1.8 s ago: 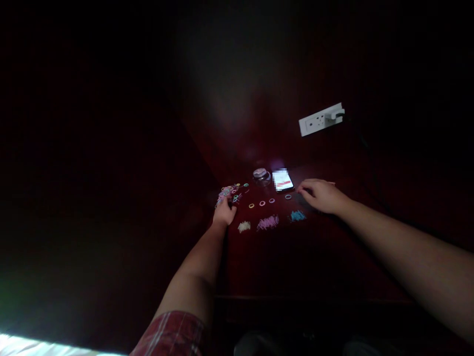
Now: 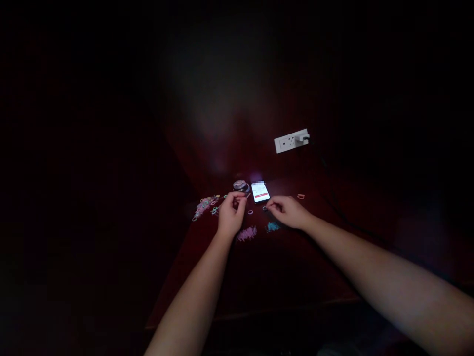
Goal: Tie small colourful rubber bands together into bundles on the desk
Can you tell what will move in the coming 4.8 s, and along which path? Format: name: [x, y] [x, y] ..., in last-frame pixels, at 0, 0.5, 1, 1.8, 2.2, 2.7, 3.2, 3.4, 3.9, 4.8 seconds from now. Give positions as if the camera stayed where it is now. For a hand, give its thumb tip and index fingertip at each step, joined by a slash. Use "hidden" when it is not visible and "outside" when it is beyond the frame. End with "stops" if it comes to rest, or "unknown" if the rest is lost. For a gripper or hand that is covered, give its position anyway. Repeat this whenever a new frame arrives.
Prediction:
small purple rubber band: [244, 198] [260, 212] [264, 216] stops
left hand: [243, 202]/[243, 199] [260, 213]/[258, 212] [262, 218]/[261, 216] [261, 219]/[262, 218] [260, 218]/[261, 219] [261, 219]/[262, 218] [262, 220]/[263, 220] [260, 218]/[261, 215] [259, 217]/[260, 216] [261, 219]/[262, 218]
right hand: [270, 210]/[267, 211] [265, 217]/[265, 217] [266, 217]/[271, 221] [266, 216]/[270, 221] stops

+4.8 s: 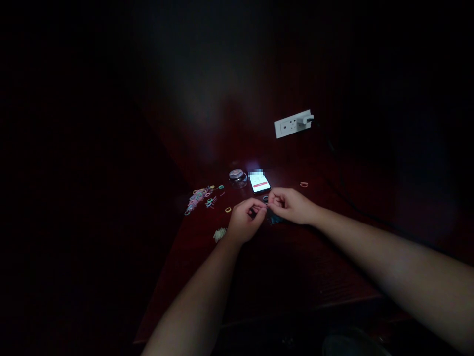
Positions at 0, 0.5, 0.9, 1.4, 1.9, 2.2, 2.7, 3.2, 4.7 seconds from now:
small purple rubber band: [267, 205] [268, 206] [266, 206] [266, 205] [266, 203] [259, 201] [247, 221] [249, 222] hidden
left hand: [265, 209]/[266, 209] [265, 209]/[264, 211] [264, 207]/[261, 211] [262, 207]/[262, 208] [263, 206]/[262, 208] [250, 204]/[251, 206] [247, 221]/[249, 220] [248, 220]/[250, 219] [253, 235]/[257, 226]
right hand: [269, 208]/[272, 208] [268, 207]/[273, 208] [268, 208]/[271, 210] [269, 204]/[271, 207] [270, 202]/[272, 204] [271, 201]/[271, 203] stops

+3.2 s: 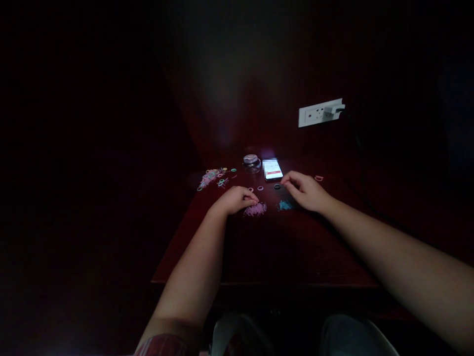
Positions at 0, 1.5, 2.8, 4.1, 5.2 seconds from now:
left hand: [256, 203]/[259, 202] [259, 216]/[264, 209] [251, 206]/[256, 205] [255, 212]/[256, 207] [249, 206]/[259, 203]

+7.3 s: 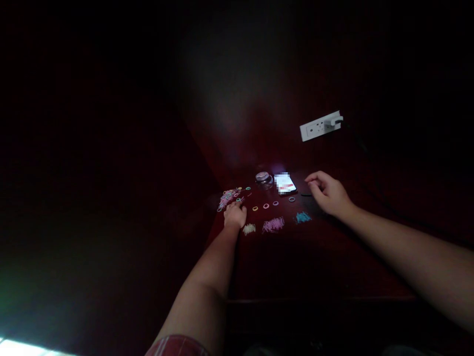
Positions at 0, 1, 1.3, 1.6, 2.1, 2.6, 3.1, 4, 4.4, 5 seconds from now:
small purple rubber band: hidden [270, 193] [287, 201] [288, 204] stops
left hand: [244, 206]/[244, 203] [266, 194]/[265, 193] [285, 203]/[282, 198] [286, 205]/[285, 203] stops
right hand: [309, 185]/[306, 183] [290, 206]/[287, 199] [289, 204]/[289, 202] [289, 204]/[292, 208] stops

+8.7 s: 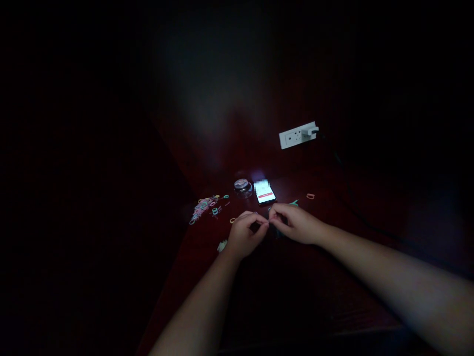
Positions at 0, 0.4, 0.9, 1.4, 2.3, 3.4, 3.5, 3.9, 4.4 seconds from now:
small purple rubber band: [269, 222] [268, 219] [267, 219] [259, 222] hidden hidden hidden hidden hidden
small purple rubber band: hidden hidden hidden hidden hidden hidden hidden [217, 212] [271, 214]
left hand: [267, 224]/[269, 225] [265, 222]/[267, 221] [263, 221]/[264, 219] [259, 224]/[261, 222] [223, 212]/[228, 210] [217, 217]/[216, 220] [216, 216]/[215, 220] [214, 213]/[216, 215] [270, 213]/[270, 217]
right hand: [272, 222]/[273, 224] [273, 222]/[274, 224] [273, 223]/[274, 225] [275, 221]/[275, 222] [279, 214]/[277, 215] [275, 218]/[277, 220] [275, 218]/[277, 221] [275, 218]/[276, 221] [273, 219]/[268, 207]

